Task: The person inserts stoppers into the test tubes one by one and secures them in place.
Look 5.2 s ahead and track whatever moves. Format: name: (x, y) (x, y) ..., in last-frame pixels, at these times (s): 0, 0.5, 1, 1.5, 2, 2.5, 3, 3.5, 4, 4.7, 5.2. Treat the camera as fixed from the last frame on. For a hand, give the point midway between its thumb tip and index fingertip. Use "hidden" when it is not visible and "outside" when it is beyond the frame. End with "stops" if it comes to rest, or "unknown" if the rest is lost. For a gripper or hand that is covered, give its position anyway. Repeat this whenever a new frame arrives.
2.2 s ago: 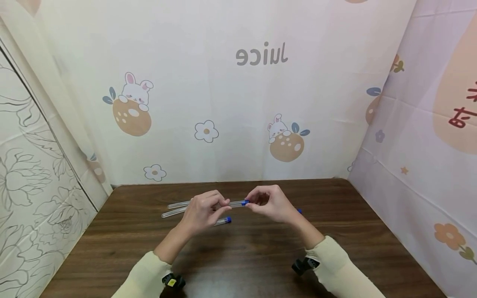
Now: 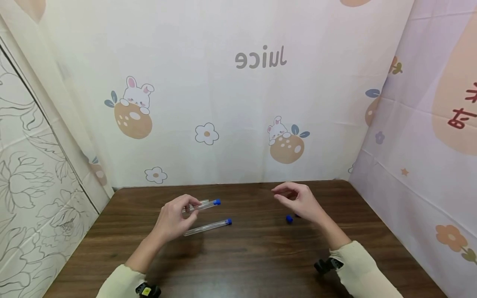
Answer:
clear test tube: (196, 208) (194, 205) (197, 203) (200, 204) (203, 206) (204, 210) (205, 213) (204, 217) (204, 220) stops
blue stopper: (218, 202) (214, 197) (217, 196) (221, 196) (224, 199) (224, 203) (225, 207) (224, 210) (224, 214) stops
left hand: (203, 209) (202, 206) (205, 204) (209, 205) (212, 207) (213, 211) (215, 214) (214, 217) stops
right hand: (282, 195) (287, 192) (289, 193) (291, 198) (296, 203) (303, 209) (306, 214) stops

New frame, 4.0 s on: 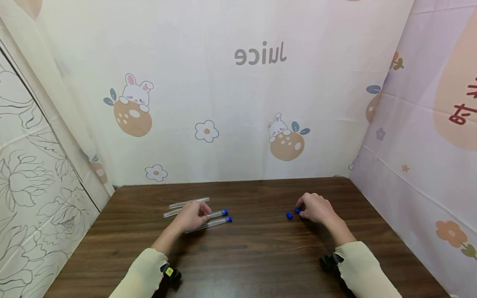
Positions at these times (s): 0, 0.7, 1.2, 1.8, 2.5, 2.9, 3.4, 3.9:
blue stopper: (298, 210) (298, 211) (298, 211) (297, 208) (296, 196) (293, 196) (289, 197) (286, 199)
left hand: (215, 218) (215, 218) (216, 218) (215, 217) (213, 209) (213, 207) (206, 207) (197, 208)
right hand: (307, 213) (307, 213) (307, 214) (305, 211) (303, 199) (300, 199) (296, 199) (293, 202)

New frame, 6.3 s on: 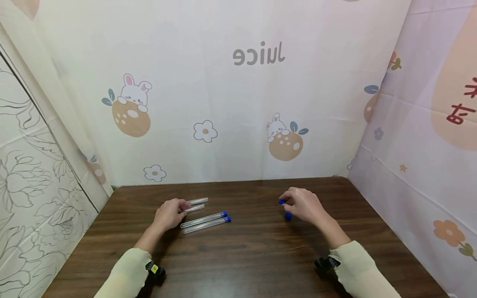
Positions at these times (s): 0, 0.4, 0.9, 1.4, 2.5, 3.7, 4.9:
clear test tube: (186, 210) (186, 210) (185, 209) (185, 206) (186, 199) (186, 194) (193, 197)
blue stopper: (282, 201) (281, 201) (280, 200) (279, 198) (278, 194) (277, 182) (273, 186)
left hand: (194, 212) (193, 212) (194, 211) (195, 207) (195, 200) (194, 195) (203, 198)
right hand: (290, 205) (288, 203) (288, 203) (287, 202) (286, 195) (285, 184) (281, 189)

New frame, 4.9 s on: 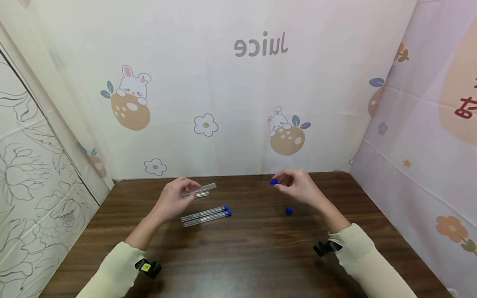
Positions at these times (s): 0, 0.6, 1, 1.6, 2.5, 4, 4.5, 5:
clear test tube: (194, 192) (198, 193) (201, 194) (207, 195) (218, 194) (226, 195) stops
blue stopper: (274, 181) (270, 183) (268, 183) (263, 184) (257, 187) (249, 188) (247, 190) (247, 192)
left hand: (203, 193) (207, 194) (210, 195) (216, 196) (227, 196) (236, 196) stops
right hand: (282, 184) (278, 185) (276, 186) (272, 187) (265, 189) (256, 190) (255, 193) (254, 195)

